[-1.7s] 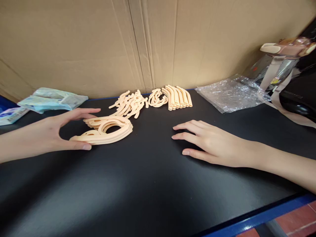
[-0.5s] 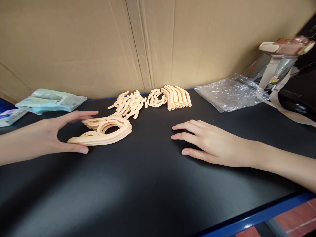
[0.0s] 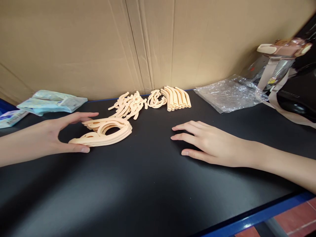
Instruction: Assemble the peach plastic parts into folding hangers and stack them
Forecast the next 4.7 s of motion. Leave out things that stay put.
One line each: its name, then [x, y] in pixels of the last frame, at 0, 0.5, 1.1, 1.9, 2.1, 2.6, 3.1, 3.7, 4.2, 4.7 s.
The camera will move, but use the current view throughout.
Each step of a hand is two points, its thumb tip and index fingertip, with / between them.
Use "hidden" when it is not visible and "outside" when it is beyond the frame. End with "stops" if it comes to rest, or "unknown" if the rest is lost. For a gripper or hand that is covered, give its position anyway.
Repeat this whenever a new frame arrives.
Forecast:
short peach hanger piece with notched end: hidden hidden hidden hidden hidden hidden hidden [154, 112] [177, 146] [168, 141]
short peach hanger piece with notched end: hidden hidden hidden hidden hidden hidden hidden [138, 116] [140, 131] [154, 133]
left hand: [97, 141]/[96, 115] [97, 141]/[96, 114] [128, 153]/[134, 125] [173, 156]/[176, 141] [173, 156]/[176, 141] [172, 155]/[176, 141] [172, 155]/[176, 141] [172, 155]/[175, 144] [170, 153]/[172, 153] [153, 146]/[167, 134]
right hand: [183, 152]/[173, 141] [182, 153]/[173, 141] [183, 153]/[172, 142] [142, 101]/[137, 100] [142, 100]/[138, 102] [142, 98]/[142, 101] [145, 93]/[144, 95] [156, 92]/[160, 91] [174, 134]/[178, 135] [165, 104]/[165, 104]

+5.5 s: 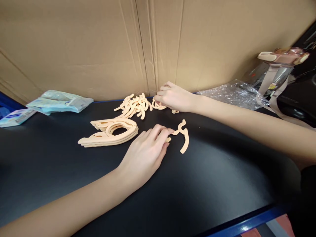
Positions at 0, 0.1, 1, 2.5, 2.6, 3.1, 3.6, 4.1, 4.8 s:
short peach hanger piece with notched end: [186, 136] [186, 136] [188, 137] [182, 146] [182, 146] [182, 146] [182, 146] [182, 146] [186, 154]
short peach hanger piece with notched end: [172, 133] [172, 132] [176, 137] [176, 151] [176, 151] [176, 151] [176, 151] [176, 151] [179, 158]
peach C-shaped hanger hook: hidden hidden hidden [174, 146] [174, 146] [174, 147] [174, 147] [174, 147] [178, 153]
pair of long curved peach hanger arms: hidden hidden hidden hidden hidden [188, 98] [178, 93] [176, 92] [167, 115]
left hand: [165, 141]/[173, 134] [168, 144]/[176, 136] [179, 163]/[196, 155] [160, 150]/[182, 142] [162, 150]/[183, 140] [164, 151]/[182, 145] [165, 151]/[182, 146] [166, 151]/[183, 145] [181, 162]/[189, 151]
right hand: [160, 101]/[162, 103] [160, 100]/[162, 104] [155, 106]/[159, 107] [188, 128]/[184, 126] [194, 112]/[189, 111] [189, 103]/[188, 99] [172, 97]/[177, 86] [174, 96]/[174, 83] [168, 114]/[160, 105]

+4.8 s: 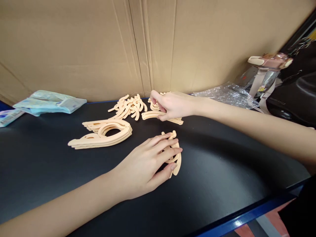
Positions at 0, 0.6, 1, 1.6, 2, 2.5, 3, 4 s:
right hand: [162, 116]/[155, 106] [178, 93]/[178, 92] [182, 97]/[183, 99] [179, 98]/[179, 97] [186, 97]/[185, 97] [188, 99]/[188, 97] [189, 96]/[189, 92] [181, 96]/[182, 93]

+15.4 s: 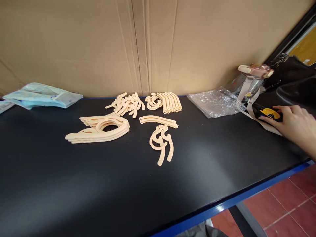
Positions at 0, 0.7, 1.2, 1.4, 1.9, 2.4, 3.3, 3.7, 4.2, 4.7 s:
peach C-shaped hanger hook: [156, 140] [156, 140] [156, 140] [158, 141] [159, 145] [159, 135] [161, 128] [162, 122] [162, 121] hidden
right hand: [263, 118]/[269, 113] [236, 114]/[232, 105] [178, 134]/[174, 127] [171, 131]/[162, 125] [171, 136]/[160, 130] [171, 136]/[160, 130] [172, 137]/[167, 134] [171, 139]/[166, 137] [171, 136]/[170, 135] [174, 125]/[175, 126]

